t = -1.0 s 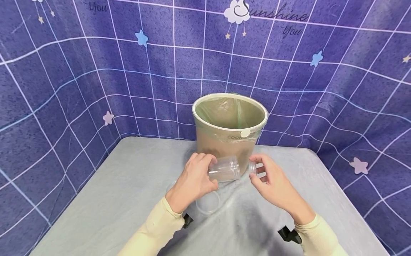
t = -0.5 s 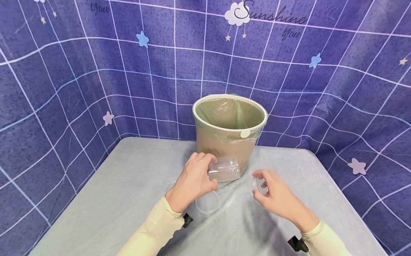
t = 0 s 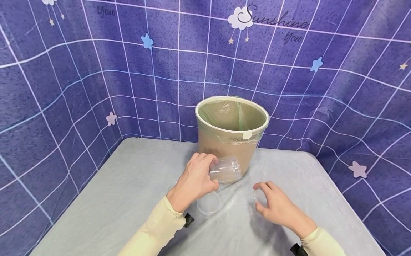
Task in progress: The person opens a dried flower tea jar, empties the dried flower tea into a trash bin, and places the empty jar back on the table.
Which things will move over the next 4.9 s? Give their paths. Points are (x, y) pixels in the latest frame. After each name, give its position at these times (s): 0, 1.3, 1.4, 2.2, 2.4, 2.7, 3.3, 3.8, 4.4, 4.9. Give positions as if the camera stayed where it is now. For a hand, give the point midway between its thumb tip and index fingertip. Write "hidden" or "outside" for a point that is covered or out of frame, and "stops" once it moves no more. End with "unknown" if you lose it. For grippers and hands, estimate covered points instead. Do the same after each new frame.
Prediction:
clear plastic jar: (225, 170) (224, 170) (224, 170) (225, 170) (225, 170) (226, 170) (225, 166) (224, 160) (221, 154) (218, 145)
small clear jar lid: (260, 198) (258, 208) (258, 208) (259, 209) (259, 209) stops
left hand: (211, 173) (209, 173) (210, 173) (210, 173) (210, 173) (210, 172) (210, 169) (207, 164) (205, 158) (203, 149)
right hand: (251, 196) (251, 208) (250, 208) (251, 207) (251, 206) (252, 203) (254, 195) (260, 183) (260, 172) (261, 163)

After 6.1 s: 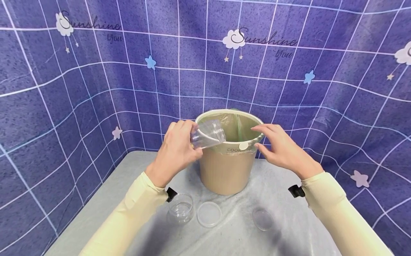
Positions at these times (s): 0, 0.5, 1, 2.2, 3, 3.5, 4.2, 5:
clear plastic jar: (208, 134) (207, 128) (207, 123) (208, 113) (211, 110) stops
left hand: (192, 140) (192, 133) (192, 129) (193, 118) (196, 114) unknown

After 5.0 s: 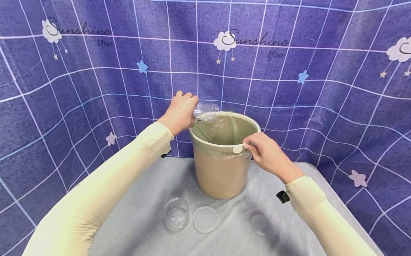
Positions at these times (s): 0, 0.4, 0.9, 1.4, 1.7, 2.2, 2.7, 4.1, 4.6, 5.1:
clear plastic jar: (204, 112) (205, 113) (205, 114) (205, 115) (206, 116) (209, 119) (210, 119) (211, 125) (210, 125) (208, 122)
dried flower tea: (198, 120) (200, 120) (203, 120) (204, 121) (204, 122) (211, 127) hidden hidden hidden hidden
left hand: (188, 113) (189, 113) (189, 112) (191, 112) (192, 111) (195, 111) (199, 109) (208, 118) (207, 116) (203, 112)

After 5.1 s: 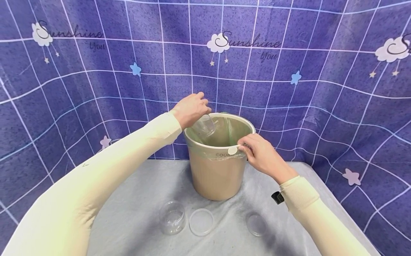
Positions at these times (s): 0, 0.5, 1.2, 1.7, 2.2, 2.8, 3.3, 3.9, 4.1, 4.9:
clear plastic jar: (203, 124) (203, 122) (201, 118) (196, 115) (196, 111) (198, 110) (198, 113) (197, 118) (197, 121) (203, 142)
left hand: (197, 114) (192, 114) (187, 113) (185, 115) (184, 116) (186, 118) (188, 124) (190, 131) (191, 134) (202, 152)

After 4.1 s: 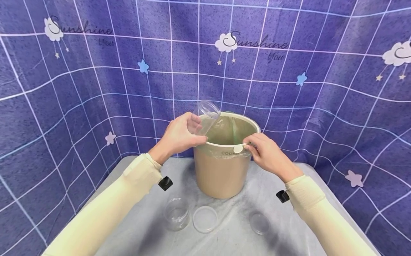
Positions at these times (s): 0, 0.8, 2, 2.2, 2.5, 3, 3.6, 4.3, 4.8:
clear plastic jar: (205, 119) (211, 140) (228, 180) (231, 185) (234, 190) (237, 198) (239, 205) (240, 208) hidden
left hand: (199, 132) (210, 150) (229, 189) (231, 194) (235, 200) (238, 206) (239, 212) (238, 215) unknown
right hand: (240, 146) (240, 146) (243, 143) (245, 141) (250, 141) (259, 144) (266, 151) (266, 160) unknown

